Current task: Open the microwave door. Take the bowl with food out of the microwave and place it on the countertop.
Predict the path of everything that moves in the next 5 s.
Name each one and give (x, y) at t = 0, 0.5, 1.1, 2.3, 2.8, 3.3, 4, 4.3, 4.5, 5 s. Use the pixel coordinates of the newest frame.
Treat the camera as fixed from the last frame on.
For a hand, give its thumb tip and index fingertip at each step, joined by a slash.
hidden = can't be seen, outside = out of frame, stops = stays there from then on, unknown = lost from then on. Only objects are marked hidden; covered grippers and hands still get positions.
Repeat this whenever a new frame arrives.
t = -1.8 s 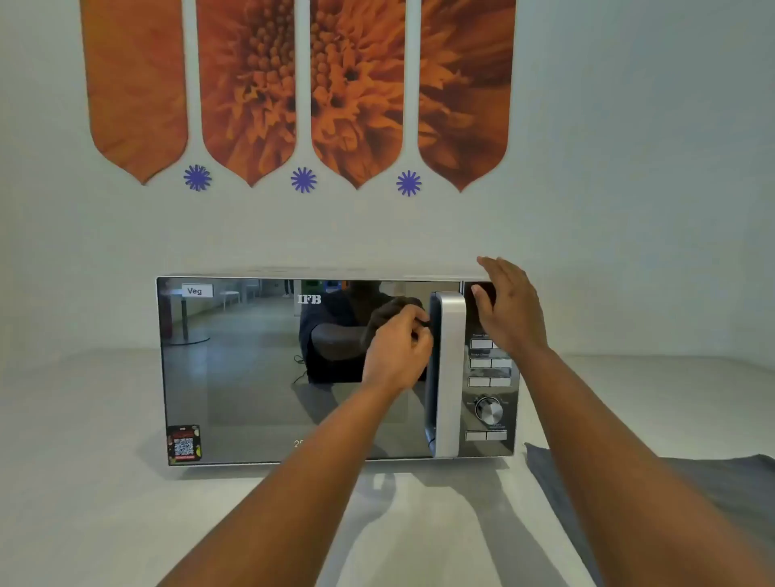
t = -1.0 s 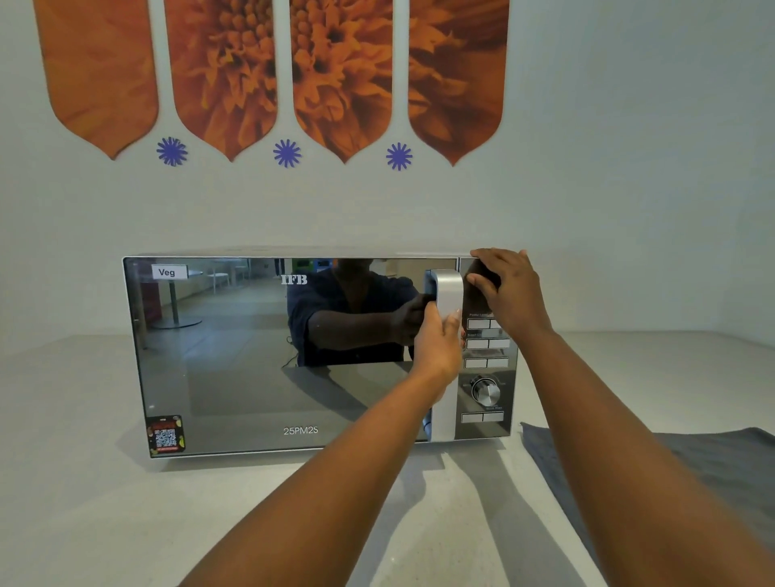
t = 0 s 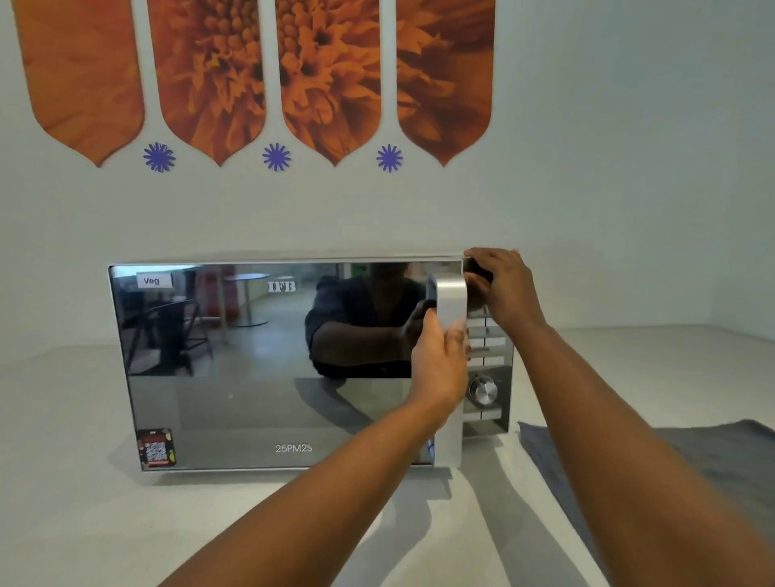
mirrored microwave door: (289, 368) (271, 388) (220, 475) outside outside (103, 396) stops
left hand: (458, 316)/(454, 303) (463, 328)/(464, 320) (199, 250)/(263, 258) outside outside (226, 366)/(213, 340) (258, 344)/(269, 342) (266, 340)/(272, 347) (266, 339)/(272, 349) (274, 333)/(288, 340)
right hand: (469, 273)/(468, 250) (458, 246)/(437, 246) (386, 252)/(335, 273) outside outside (268, 363)/(263, 361) (342, 332)/(339, 345) (345, 324)/(343, 339) (339, 323)/(340, 341) (333, 314)/(337, 330)

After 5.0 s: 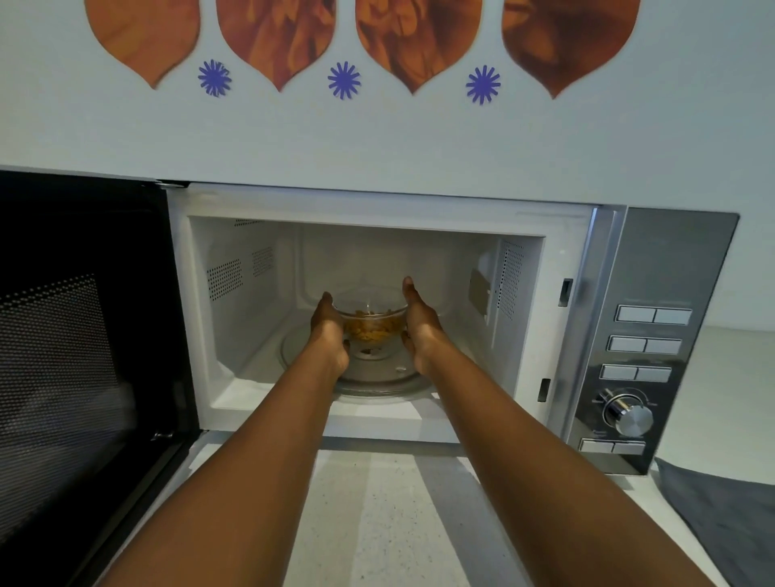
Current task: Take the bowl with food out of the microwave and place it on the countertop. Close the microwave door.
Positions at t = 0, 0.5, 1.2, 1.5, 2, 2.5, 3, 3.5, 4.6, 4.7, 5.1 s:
mirrored microwave door: (73, 363) (73, 363) (73, 363) (73, 363) (73, 363) (73, 363) (73, 363) (73, 363) (73, 363) outside outside
glass bowl of orange food: (371, 322) (384, 324) (588, 375) outside outside outside outside outside hidden hidden hidden
left hand: (329, 293)/(344, 304) (331, 288)/(337, 293) (552, 340)/(489, 328) (734, 368)/(638, 344) outside outside outside outside outside outside unknown
right hand: (404, 277)/(404, 297) (421, 269)/(404, 290) (688, 339)/(650, 370) outside outside outside outside outside (254, 143)/(230, 80) (125, 142)/(98, 79) outside

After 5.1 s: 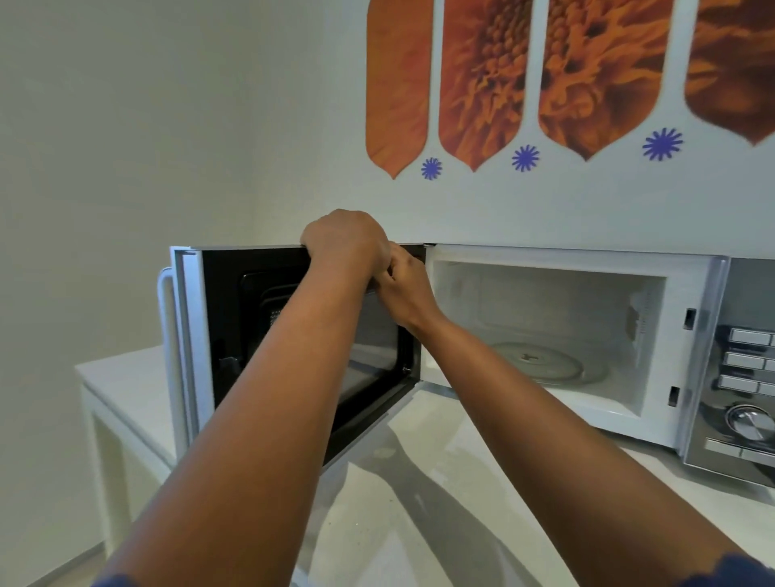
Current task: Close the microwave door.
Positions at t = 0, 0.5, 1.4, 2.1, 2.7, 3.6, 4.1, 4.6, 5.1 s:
mirrored microwave door: (317, 353) (330, 362) (434, 389) (500, 357) (515, 342) (518, 337) stops
left hand: (363, 246)/(358, 255) (368, 234)/(360, 243) (426, 239)/(428, 249) (540, 241)/(522, 265) (594, 265)/(577, 236) (598, 266)/(565, 247) (602, 266)/(569, 254) (602, 264)/(570, 247) (597, 263)/(575, 221)
right hand: (368, 257)/(351, 260) (386, 259)/(364, 249) (443, 214)/(432, 241) (590, 279)/(584, 267) (638, 271)/(643, 246) (643, 264)/(669, 264) (643, 265)/(659, 255) (643, 264)/(659, 251) (641, 260)/(666, 242)

